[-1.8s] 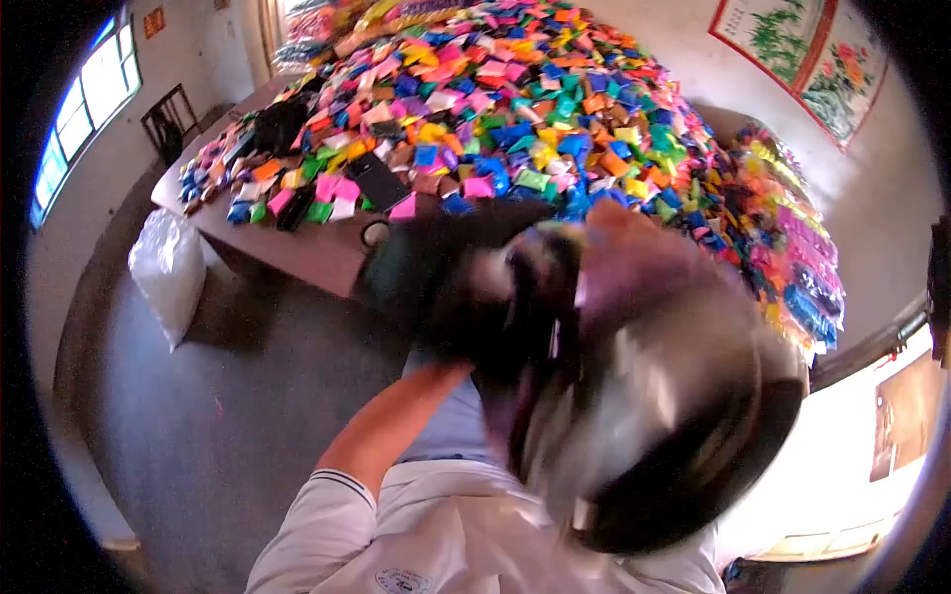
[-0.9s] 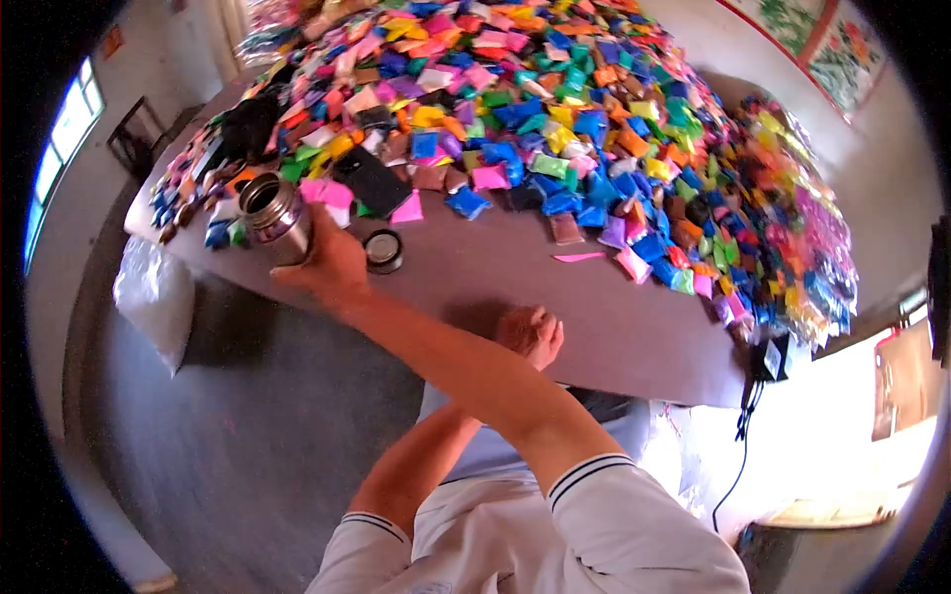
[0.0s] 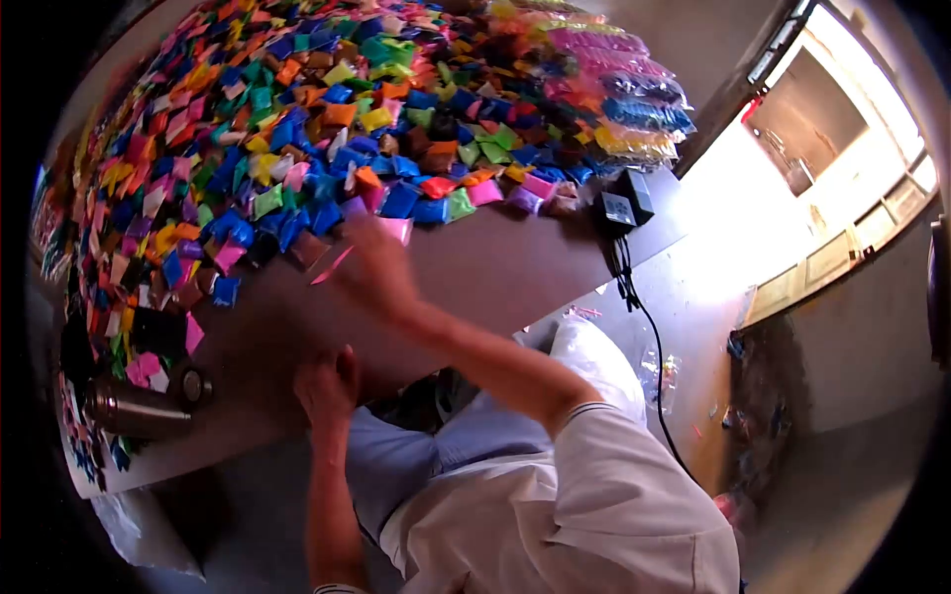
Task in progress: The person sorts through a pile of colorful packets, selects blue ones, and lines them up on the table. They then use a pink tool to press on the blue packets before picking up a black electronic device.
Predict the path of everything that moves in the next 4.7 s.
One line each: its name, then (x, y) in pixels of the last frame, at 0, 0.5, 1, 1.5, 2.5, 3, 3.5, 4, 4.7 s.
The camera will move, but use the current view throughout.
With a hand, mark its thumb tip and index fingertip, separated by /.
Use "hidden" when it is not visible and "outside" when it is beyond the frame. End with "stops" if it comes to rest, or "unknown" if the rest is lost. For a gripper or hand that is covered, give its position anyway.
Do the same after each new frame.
light pink packet: (395, 230) (395, 230) (395, 230) (395, 230) (395, 230) (395, 230) (395, 230) (395, 230) (319, 277)
light green packet: (459, 205) (459, 205) (459, 205) (459, 205) (459, 205) (459, 205) (399, 248) (372, 225) (372, 225)
purple packet: (525, 199) (520, 198) (433, 216) stops
right hand: (336, 273)/(345, 229) (536, 169)/(556, 176) (532, 133)/(552, 129) (530, 117)/(534, 118) (387, 72)/(393, 67) (462, 117)/(470, 112) (383, 227)/(414, 174) (344, 168)/(358, 141) (320, 277)/(311, 244)

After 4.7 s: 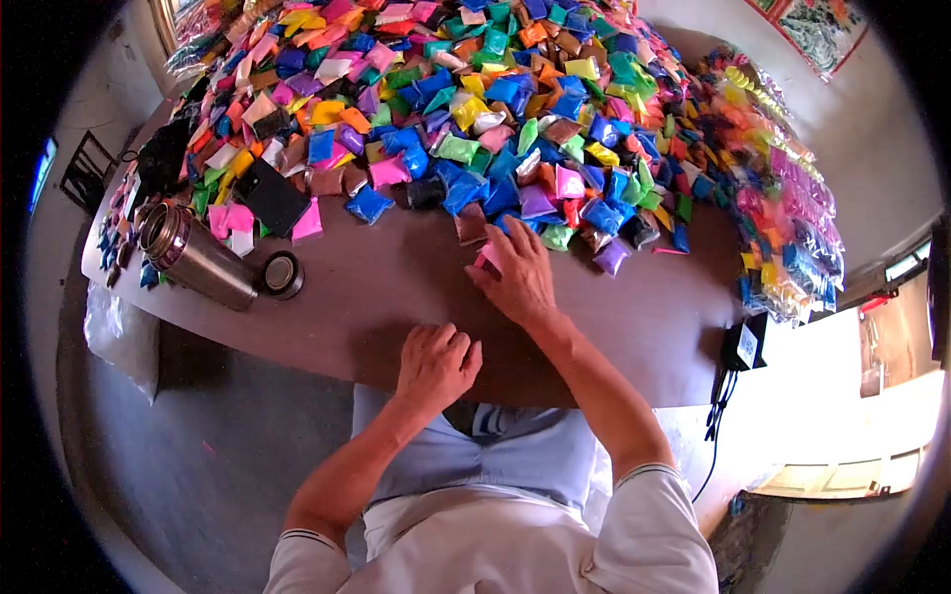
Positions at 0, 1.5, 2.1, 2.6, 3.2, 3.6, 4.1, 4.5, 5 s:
light pink packet: (489, 258) (486, 231) stops
left hand: (475, 346)/(459, 356) (471, 339)/(448, 352) (469, 341)/(458, 346) (466, 339)/(458, 348) (449, 331)/(454, 338) (442, 322)/(447, 343) (446, 326)/(448, 355) (470, 338)/(460, 343) (462, 338)/(456, 348)
right hand: (487, 258)/(499, 223) (487, 314)/(480, 306) (471, 324)/(474, 339) (472, 321)/(469, 337) (470, 328)/(468, 335) (494, 318)/(492, 288) (480, 311)/(481, 307) (471, 326)/(473, 328) (478, 318)/(479, 327)

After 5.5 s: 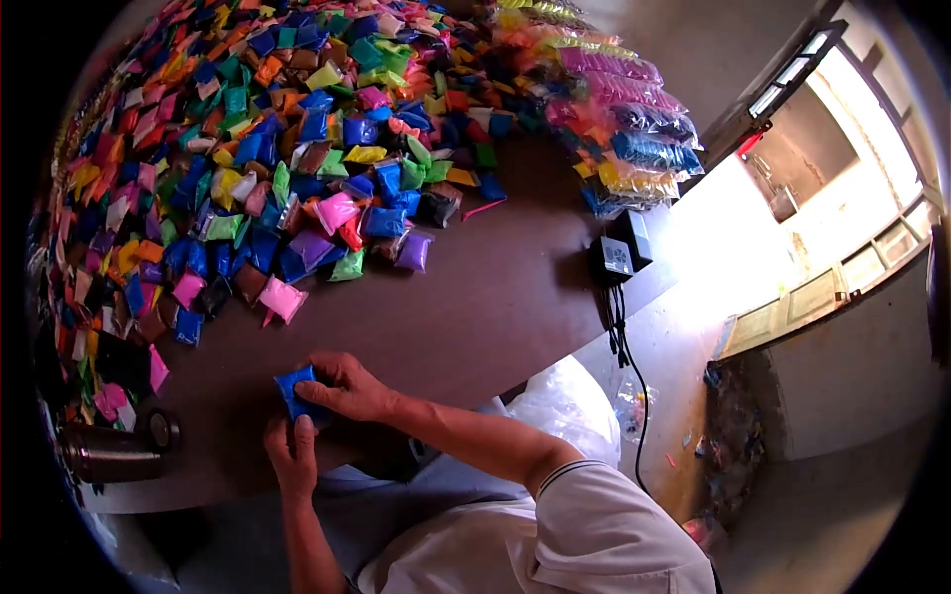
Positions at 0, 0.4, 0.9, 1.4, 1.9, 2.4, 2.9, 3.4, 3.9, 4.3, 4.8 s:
blue packet: (299, 392) (295, 390) (300, 393) (299, 393) (299, 390) (300, 394) (301, 390) (297, 387) (281, 380) (229, 394) (210, 393)
right hand: (299, 388)/(306, 390) (296, 398)/(312, 398) (300, 381)/(303, 391) (296, 386)/(304, 392) (300, 397)/(313, 401) (297, 380)/(308, 393) (295, 389)/(306, 391) (301, 398)/(305, 397) (287, 358)/(289, 354) (227, 384)/(235, 365) (209, 381)/(219, 365)

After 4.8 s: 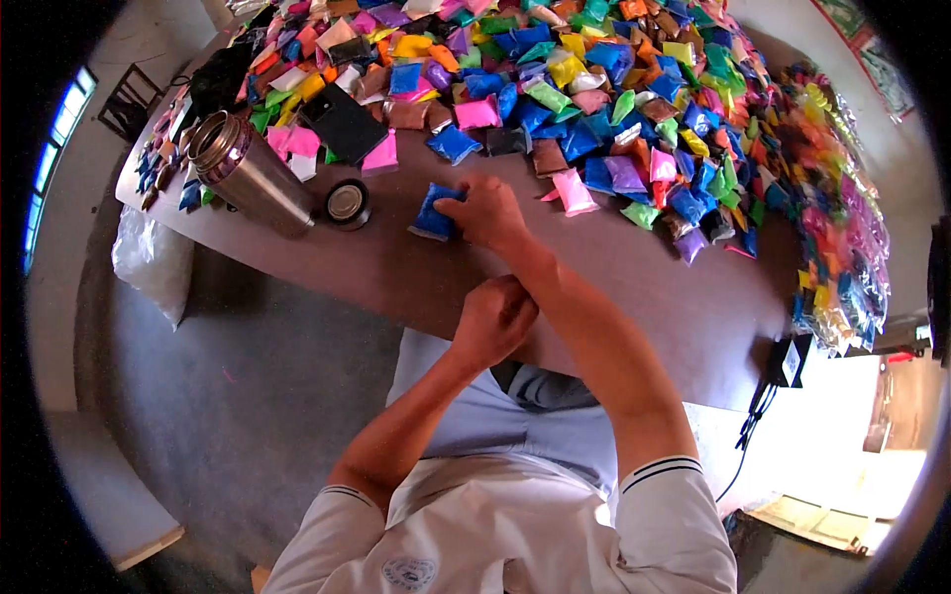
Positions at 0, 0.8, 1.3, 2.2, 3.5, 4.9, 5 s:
blue packet: (453, 144) (483, 150) (567, 291) (570, 291) (568, 294) stops
left hand: (535, 302)/(532, 301) (529, 290)/(518, 308) (552, 301)/(536, 307) (549, 304)/(534, 312) (546, 310)/(533, 312) (543, 312)/(530, 321) (542, 311)/(531, 322)
right hand: (443, 202)/(460, 197) (486, 163)/(498, 156) (567, 298)/(568, 295) (585, 292)/(570, 291) (573, 291)/(563, 288) (590, 299)/(576, 289) (593, 302)/(578, 287)

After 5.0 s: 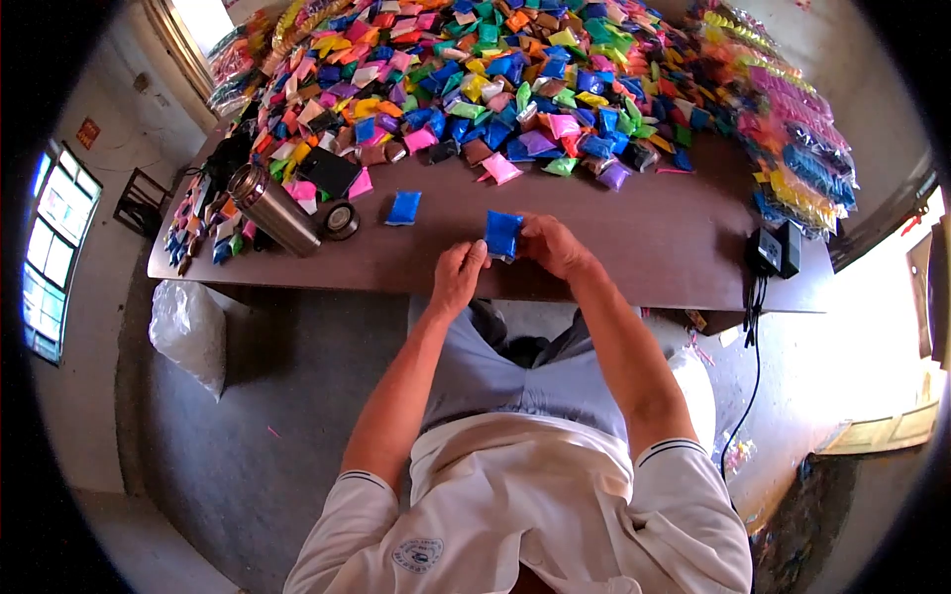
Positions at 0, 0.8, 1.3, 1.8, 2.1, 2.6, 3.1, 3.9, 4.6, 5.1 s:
blue packet: (502, 233) (497, 233) (495, 241) (493, 245) (477, 243) (485, 254) (441, 205) (428, 200) stops
blue packet: (519, 150) (519, 150) (519, 150) (519, 150) (519, 150) (519, 150) (519, 150) (519, 150) (519, 147) (525, 187)
left hand: (482, 244)/(483, 262) (478, 241)/(483, 264) (488, 250)/(487, 267) (493, 254)/(485, 270) (497, 264)/(484, 269) (498, 280)/(483, 285) (497, 284)/(484, 289) (499, 281)/(491, 279) stops
right hand: (519, 227)/(506, 221) (503, 237)/(504, 232) (491, 238)/(492, 241) (503, 220)/(508, 231) (480, 243)/(497, 245) (482, 244)/(492, 244) (445, 197)/(451, 195) (434, 204)/(436, 195) (520, 158)/(513, 145) (542, 194)/(539, 197)

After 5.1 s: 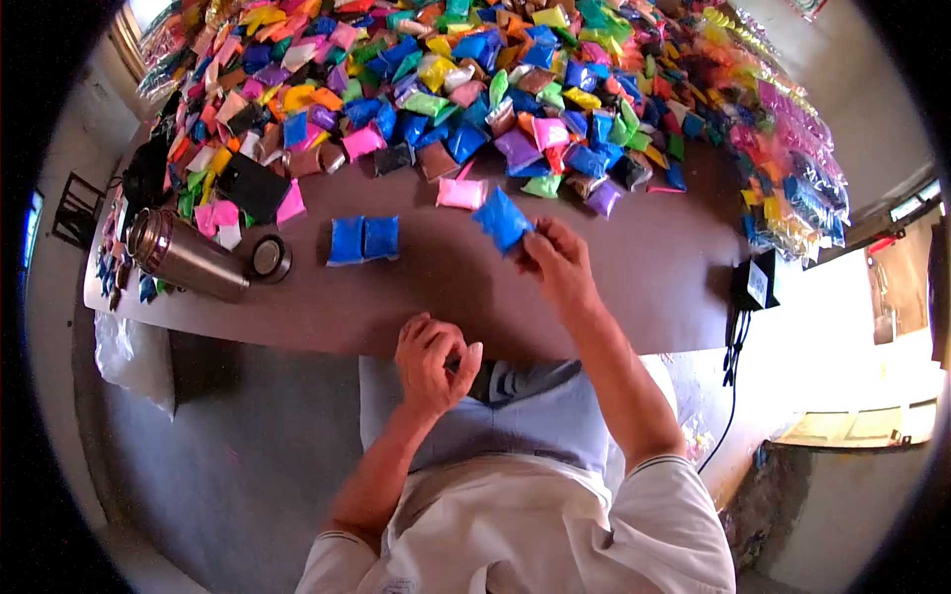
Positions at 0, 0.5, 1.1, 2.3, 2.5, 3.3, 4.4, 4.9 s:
blue packet: (502, 220) (483, 305) (493, 314) (493, 314) (488, 313) (483, 311) (421, 232) (424, 232)
left hand: (475, 343)/(457, 353) (467, 314)/(471, 327) (479, 326)/(478, 339) (472, 325)/(472, 344) (461, 318)/(469, 343) (475, 329)/(473, 337) (487, 334)/(471, 345) (492, 337)/(477, 346)
right hand: (527, 235)/(521, 236) (494, 334)/(493, 323) (494, 304)/(488, 306) (500, 302)/(489, 311) (515, 300)/(487, 304) (483, 311)/(483, 316) (419, 238)/(442, 209) (452, 222)/(456, 214)

